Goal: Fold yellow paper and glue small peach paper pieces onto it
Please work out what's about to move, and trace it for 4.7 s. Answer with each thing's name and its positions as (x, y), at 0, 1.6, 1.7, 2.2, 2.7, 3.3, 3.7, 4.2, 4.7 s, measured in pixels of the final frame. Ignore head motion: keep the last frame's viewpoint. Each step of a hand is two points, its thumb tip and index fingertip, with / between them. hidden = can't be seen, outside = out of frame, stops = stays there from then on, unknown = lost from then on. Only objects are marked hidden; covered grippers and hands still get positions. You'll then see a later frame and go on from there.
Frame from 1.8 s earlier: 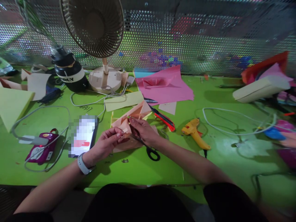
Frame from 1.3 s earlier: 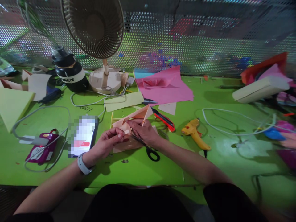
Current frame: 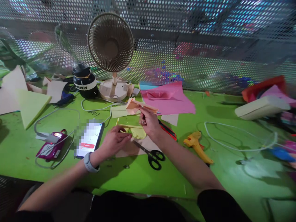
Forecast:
folded peach paper model: (140, 108) (138, 106) (138, 106) (143, 105) (146, 106) (148, 110) (146, 114) (144, 117) (145, 115)
left hand: (131, 138)/(132, 138) (130, 101)/(134, 109) (130, 100)/(133, 110) (141, 104)/(138, 107) (147, 112)/(140, 106) (148, 117)/(143, 111) (148, 120)/(143, 116) (148, 124)/(144, 116) (145, 123)/(138, 119)
right hand: (138, 105)/(141, 111) (142, 106)/(146, 116) (142, 106)/(145, 116) (143, 105)/(141, 109) (146, 105)/(145, 111) (147, 107)/(147, 113) (145, 112)/(144, 117) (145, 114)/(145, 119) (146, 114)/(145, 118)

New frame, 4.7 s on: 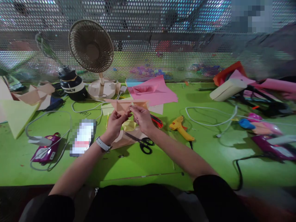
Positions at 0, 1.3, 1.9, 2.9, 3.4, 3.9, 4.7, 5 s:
folded peach paper model: (128, 106) (127, 106) (121, 106) (119, 113) (121, 114) (71, 99) stops
left hand: (131, 114)/(126, 112) (126, 114)/(125, 112) (123, 112)/(124, 113) (126, 114)/(124, 114) (124, 122)/(124, 127) (111, 116)/(113, 115) (123, 146)/(126, 143) (123, 145)/(125, 146)
right hand: (131, 107)/(132, 111) (134, 112)/(136, 116) (130, 115)/(133, 118) (127, 120)/(130, 125) (135, 115)/(135, 121) (136, 117)/(134, 118) (142, 143)/(143, 139) (144, 144)/(145, 141)

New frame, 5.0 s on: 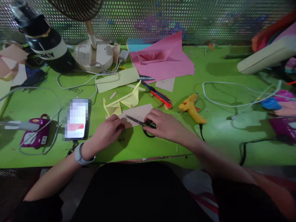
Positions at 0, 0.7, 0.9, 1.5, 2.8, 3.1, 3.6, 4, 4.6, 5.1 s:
small peach paper piece: (113, 95) (113, 95) (113, 95) (113, 95) hidden (110, 92) (130, 110) (135, 122) (136, 120) (135, 119)
left hand: (121, 128)/(123, 129) (120, 129)/(125, 125) (120, 128)/(125, 124) (125, 148)/(128, 138) (110, 98)/(109, 95) (109, 98)/(110, 97) (131, 114)/(128, 112) (134, 121)/(133, 118) (136, 123)/(135, 123) (133, 120)/(132, 120)
right hand: (144, 127)/(146, 123) (143, 129)/(144, 122) (145, 125)/(147, 120) (152, 131)/(152, 126) (156, 128)/(156, 126) (155, 129)/(156, 126) (150, 122)/(150, 121) (140, 127)/(135, 124) (140, 124)/(137, 123) (143, 123)/(138, 123)

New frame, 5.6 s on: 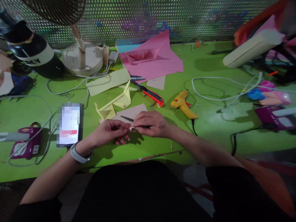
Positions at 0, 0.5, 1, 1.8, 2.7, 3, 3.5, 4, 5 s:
black-handled scissors: (132, 121) (132, 121) (132, 121) (144, 122) (142, 132) stops
small peach paper piece: (131, 128) (130, 124) (132, 124) (125, 120) (122, 118) (122, 120) stops
left hand: (130, 132)/(131, 131) (129, 127)/(128, 128) (133, 130)/(132, 127) (124, 119)/(122, 120) (122, 122)/(118, 126) (122, 124)/(118, 127) stops
right hand: (137, 127)/(132, 129) (132, 124)/(136, 128) (135, 121)/(137, 126) (150, 128)/(151, 125) (143, 143)/(145, 138) (140, 144)/(145, 138) (140, 145)/(146, 138) (140, 145)/(146, 138) (139, 143)/(146, 138)

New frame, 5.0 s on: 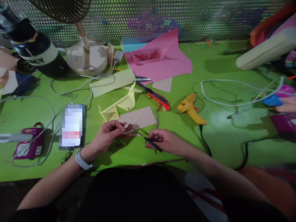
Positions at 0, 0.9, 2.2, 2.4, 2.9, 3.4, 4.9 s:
left hand: (127, 129)/(122, 132) (126, 127)/(122, 129) (125, 127)/(123, 131) (126, 127)/(123, 131) (126, 126)/(123, 129) (126, 126)/(126, 126) (127, 129)/(128, 129)

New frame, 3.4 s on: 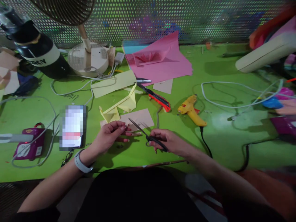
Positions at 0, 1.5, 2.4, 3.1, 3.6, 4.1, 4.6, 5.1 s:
right hand: (146, 147)/(152, 143) (146, 153)/(153, 147) (145, 151)/(152, 146) (144, 149)/(152, 146) (146, 149)/(153, 145) (146, 154)/(152, 147) stops

